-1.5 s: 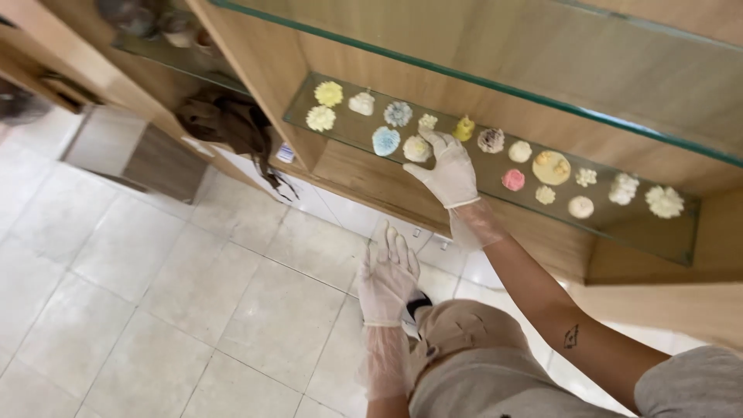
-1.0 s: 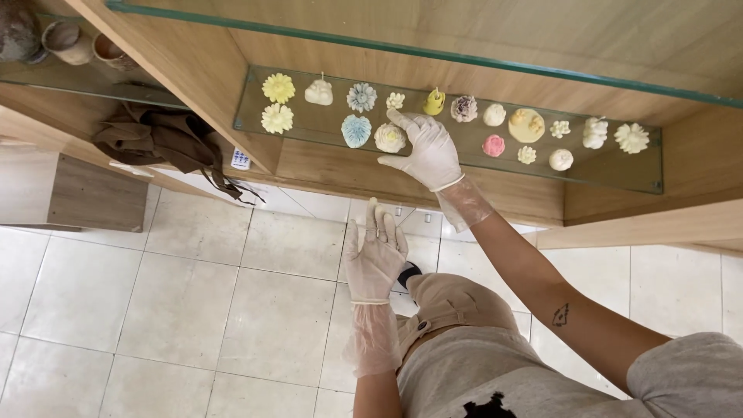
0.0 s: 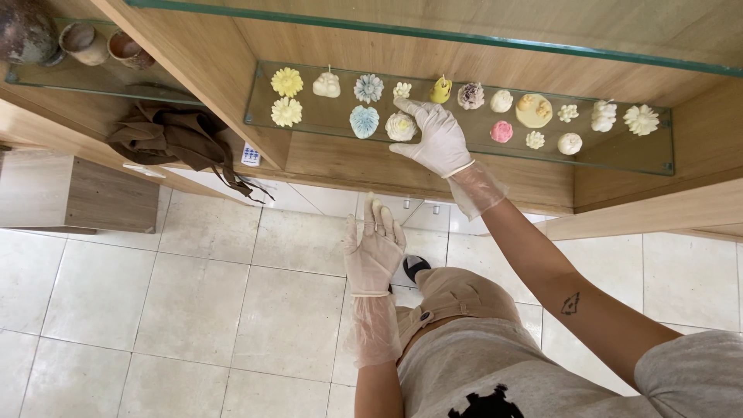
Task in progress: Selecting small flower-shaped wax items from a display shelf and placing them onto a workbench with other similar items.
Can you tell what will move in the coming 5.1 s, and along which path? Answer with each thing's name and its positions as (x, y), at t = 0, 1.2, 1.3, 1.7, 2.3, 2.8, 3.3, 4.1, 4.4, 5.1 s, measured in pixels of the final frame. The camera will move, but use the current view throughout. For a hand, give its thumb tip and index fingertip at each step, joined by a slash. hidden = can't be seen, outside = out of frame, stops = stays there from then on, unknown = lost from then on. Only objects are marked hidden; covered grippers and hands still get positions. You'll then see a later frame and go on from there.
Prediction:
white rose-shaped wax flower with yellow center: (401, 127) (381, 186) (378, 184) (389, 174) (347, 273) outside outside outside outside outside
left hand: (349, 218)/(368, 198) (342, 204)/(375, 177) (339, 203)/(371, 177) (353, 196)/(380, 169) (334, 317)/(340, 274) outside outside outside outside outside
right hand: (394, 150)/(398, 101) (381, 219)/(372, 158) (381, 218)/(372, 157) (387, 208)/(378, 150) (370, 283)/(333, 262) outside outside outside outside outside

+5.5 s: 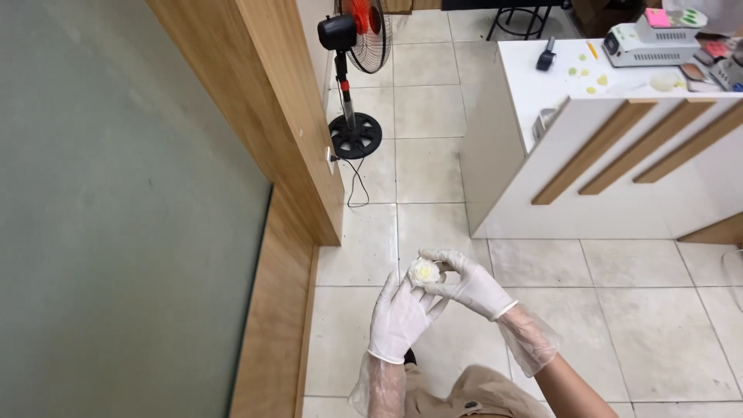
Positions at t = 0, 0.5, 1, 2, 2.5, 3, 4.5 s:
white rose-shaped wax flower with yellow center: (424, 273) (404, 156) (418, 40) outside outside outside outside
left hand: (391, 274)/(424, 261) (378, 159)/(407, 153) (397, 51)/(420, 46) outside outside outside outside
right hand: (426, 290)/(423, 254) (406, 169)/(406, 149) (420, 54)/(421, 39) outside outside outside outside

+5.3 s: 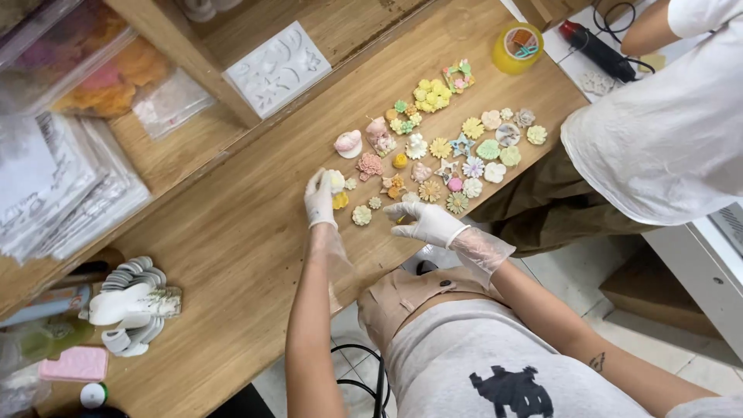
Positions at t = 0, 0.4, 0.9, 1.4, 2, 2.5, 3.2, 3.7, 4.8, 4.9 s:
white rose-shaped wax flower with yellow center: (333, 181) (335, 171) (337, 164) (339, 169) (339, 169) (339, 169) hidden hidden hidden hidden
left hand: (327, 173)/(324, 168) (331, 158)/(329, 156) (331, 156)/(324, 154) (312, 156)/(302, 149) (261, 291)/(239, 291) (313, 334)/(280, 340) outside outside outside outside
right hand: (393, 232)/(386, 209) (400, 227)/(398, 209) (409, 225)/(405, 210) (401, 225)/(394, 210) (355, 246)/(347, 233) (375, 293)/(351, 286) outside outside outside outside

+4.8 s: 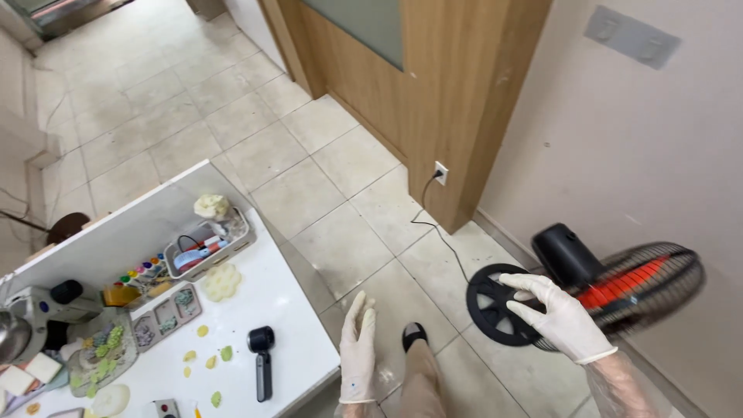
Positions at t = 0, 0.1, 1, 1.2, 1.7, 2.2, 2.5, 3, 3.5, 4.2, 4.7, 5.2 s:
left hand: (372, 314)/(363, 295) (351, 280)/(347, 267) (276, 90)/(276, 91) (277, 81)/(276, 82) (257, 39)/(258, 42) (235, 15)/(237, 17) (227, 35)/(228, 36) (210, 13)/(209, 14) outside outside outside outside
right hand: (510, 310)/(504, 283) (466, 270)/(460, 246) (336, 62)/(329, 55) (336, 40)/(331, 34) (304, 24)/(301, 21) (259, 4)/(256, 4) outside outside outside outside outside outside

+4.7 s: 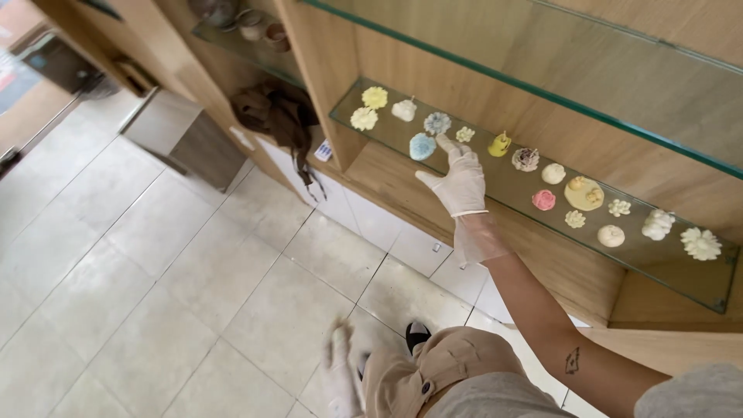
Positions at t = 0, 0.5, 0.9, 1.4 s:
left hand: (337, 332)/(336, 320) (401, 168)/(416, 167) (397, 145)/(424, 161) (403, 145)/(431, 169)
right hand: (420, 175)/(443, 136) (423, 155)/(449, 121) (421, 156)/(450, 120) (414, 152)/(451, 118)

